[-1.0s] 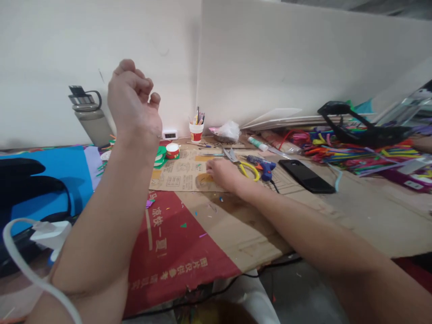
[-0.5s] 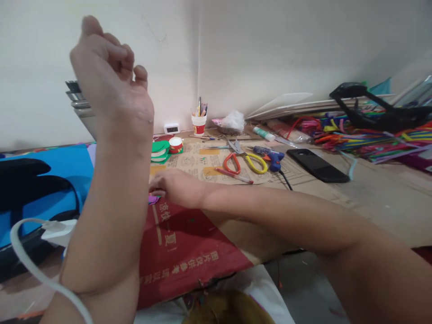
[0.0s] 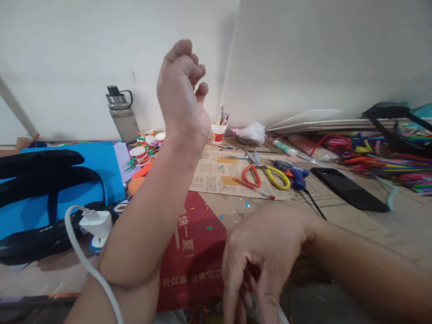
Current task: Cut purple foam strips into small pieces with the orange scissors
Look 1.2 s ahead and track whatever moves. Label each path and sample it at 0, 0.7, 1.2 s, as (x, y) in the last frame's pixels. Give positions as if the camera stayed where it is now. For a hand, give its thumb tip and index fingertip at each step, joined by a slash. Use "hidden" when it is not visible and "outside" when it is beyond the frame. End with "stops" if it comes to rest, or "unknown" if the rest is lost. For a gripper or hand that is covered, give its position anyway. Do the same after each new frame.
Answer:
left hand: (204, 75)/(188, 47) (215, 72)/(205, 62) (218, 82)/(209, 67)
right hand: (262, 323)/outside (204, 285)/(216, 289) (209, 266)/(198, 259)

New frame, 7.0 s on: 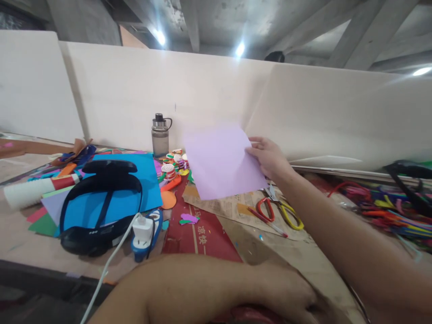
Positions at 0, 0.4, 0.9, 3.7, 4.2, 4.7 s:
light lavender sheet: (223, 163) (239, 198) (236, 200) (246, 197) (243, 194) (240, 190)
left hand: outside/(317, 320) outside/(314, 320) (293, 239)/(283, 223) (252, 219)/(251, 218) unknown
right hand: (246, 149)/(248, 140) (259, 188)/(262, 180) (258, 195)/(255, 189) (161, 200)/(162, 201) (169, 199)/(167, 199) (256, 191)/(249, 178)

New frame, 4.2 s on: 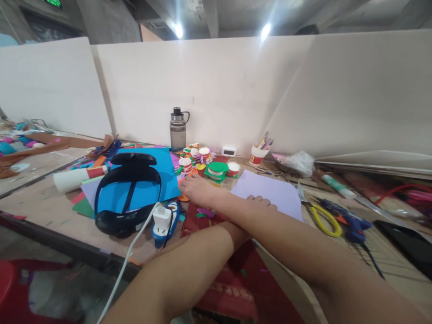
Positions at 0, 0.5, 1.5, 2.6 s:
light lavender sheet: (264, 190) (261, 186) (290, 174) (271, 195)
right hand: (185, 190)/(183, 191) (281, 187)/(272, 173) (321, 179)/(313, 177) (297, 196)/(298, 187)

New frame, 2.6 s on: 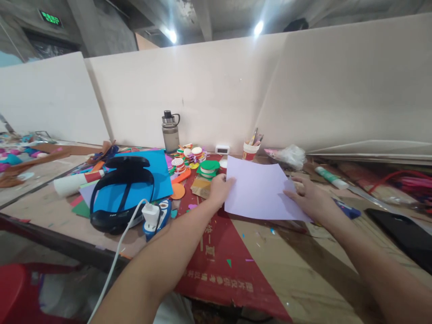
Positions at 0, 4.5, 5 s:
light lavender sheet: (260, 190) (260, 200) (260, 200)
magenta-purple sheet: hidden (129, 113) (184, 104)
right hand: (285, 190)/(287, 181) (162, 113)/(161, 113) (219, 104)/(218, 108)

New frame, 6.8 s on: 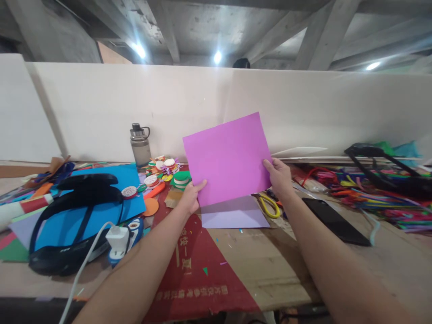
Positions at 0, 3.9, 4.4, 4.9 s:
magenta-purple sheet: (227, 160) (232, 185) hidden hidden
right hand: (263, 161)/(261, 160) (158, 184)/(161, 180) (145, 182)/(149, 178) (177, 178)/(176, 166)

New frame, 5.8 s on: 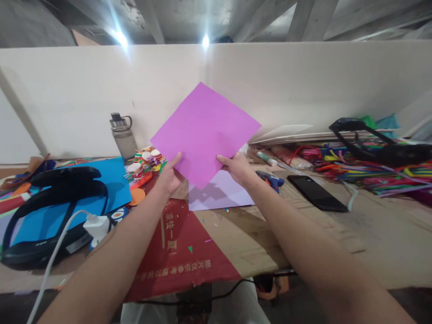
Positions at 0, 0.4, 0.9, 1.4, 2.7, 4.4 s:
magenta-purple sheet: (204, 133) (196, 136) (198, 130) (212, 132) (173, 127) (184, 146)
left hand: (182, 154)/(184, 149) (182, 157)/(180, 149) (171, 156)/(167, 150) (171, 157)/(174, 154) (171, 156)/(165, 151) (177, 165)/(173, 161)
right hand: (216, 155)/(219, 150) (207, 165)/(208, 159) (216, 156)/(216, 152) (235, 146)/(234, 141) (217, 190)/(211, 166) (207, 190)/(207, 194)

